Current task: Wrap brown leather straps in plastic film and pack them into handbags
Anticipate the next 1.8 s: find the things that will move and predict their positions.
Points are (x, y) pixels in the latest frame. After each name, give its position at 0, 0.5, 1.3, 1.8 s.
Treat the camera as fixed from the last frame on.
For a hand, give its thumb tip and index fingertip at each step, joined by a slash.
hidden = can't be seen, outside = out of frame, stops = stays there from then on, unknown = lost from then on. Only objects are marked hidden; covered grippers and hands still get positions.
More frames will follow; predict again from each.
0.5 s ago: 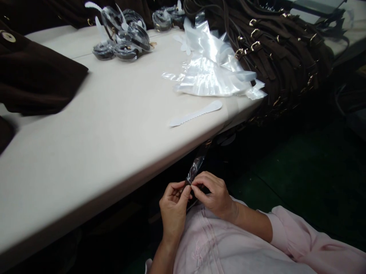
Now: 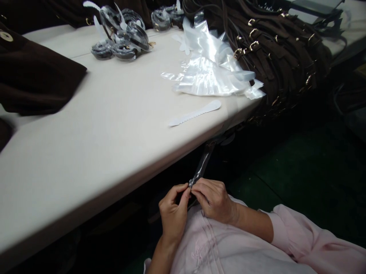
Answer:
brown leather strap: (193, 198) (199, 206) (199, 197) (197, 191)
right hand: (195, 191)/(191, 194) (190, 193)/(191, 194) (193, 193)/(192, 198) (195, 181)/(195, 184)

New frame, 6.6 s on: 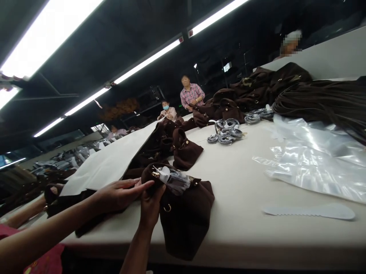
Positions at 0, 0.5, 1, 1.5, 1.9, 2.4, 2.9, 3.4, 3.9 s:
brown suede handbag: (184, 217) (185, 220) (184, 233) (186, 224) (185, 216) (193, 225) stops
coiled strap wrapped in plastic: (173, 179) (180, 183) (190, 187) (190, 183) (206, 167) (194, 173) (186, 172) (195, 183) (199, 189)
left hand: (132, 178)/(135, 170) (126, 191)/(133, 182) (138, 201)/(141, 189) (166, 202)/(164, 191) (167, 191)/(164, 181) (199, 185)/(170, 160) (185, 167)/(185, 162) (194, 172)/(193, 168) (201, 184)/(198, 173)
right hand: (129, 202)/(137, 194) (172, 214)/(172, 199) (183, 206)/(183, 175) (194, 180)/(195, 180) (210, 163)/(208, 164) (200, 166)/(198, 171) (198, 161)/(196, 159) (209, 150)/(203, 162) (209, 157)/(209, 162)

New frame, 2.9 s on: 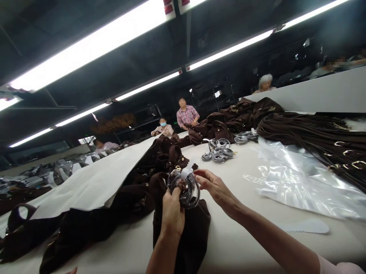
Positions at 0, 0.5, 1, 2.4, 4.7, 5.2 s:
brown suede handbag: (189, 232) (189, 232) (189, 232) (183, 224) (183, 230) (162, 260)
coiled strap wrapped in plastic: (184, 188) (192, 198) (196, 205) (199, 176) hidden hidden
left hand: (182, 183)/(182, 178) (191, 187)/(190, 184) (198, 199)/(195, 189) (180, 229)/(178, 205) (146, 206)/(151, 202) (143, 230)/(146, 223)
right hand: (196, 177)/(193, 175) (205, 167)/(199, 178) (205, 173)/(205, 178) (199, 167)/(200, 170) (173, 210)/(169, 208) unknown

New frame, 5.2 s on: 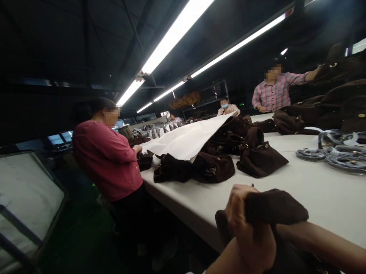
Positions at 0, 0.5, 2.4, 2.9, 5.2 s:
brown suede handbag: (277, 240) (241, 205) (212, 193) stops
left hand: (248, 197)/(253, 193) (216, 166)/(217, 165) outside outside unknown

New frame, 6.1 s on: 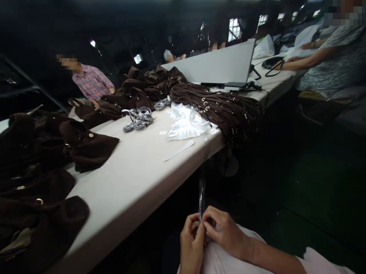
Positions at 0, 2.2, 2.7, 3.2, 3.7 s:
clear plastic sleeve: (201, 198) hidden hidden (231, 184) (222, 180)
brown leather strap: (201, 222) hidden hidden hidden (216, 190)

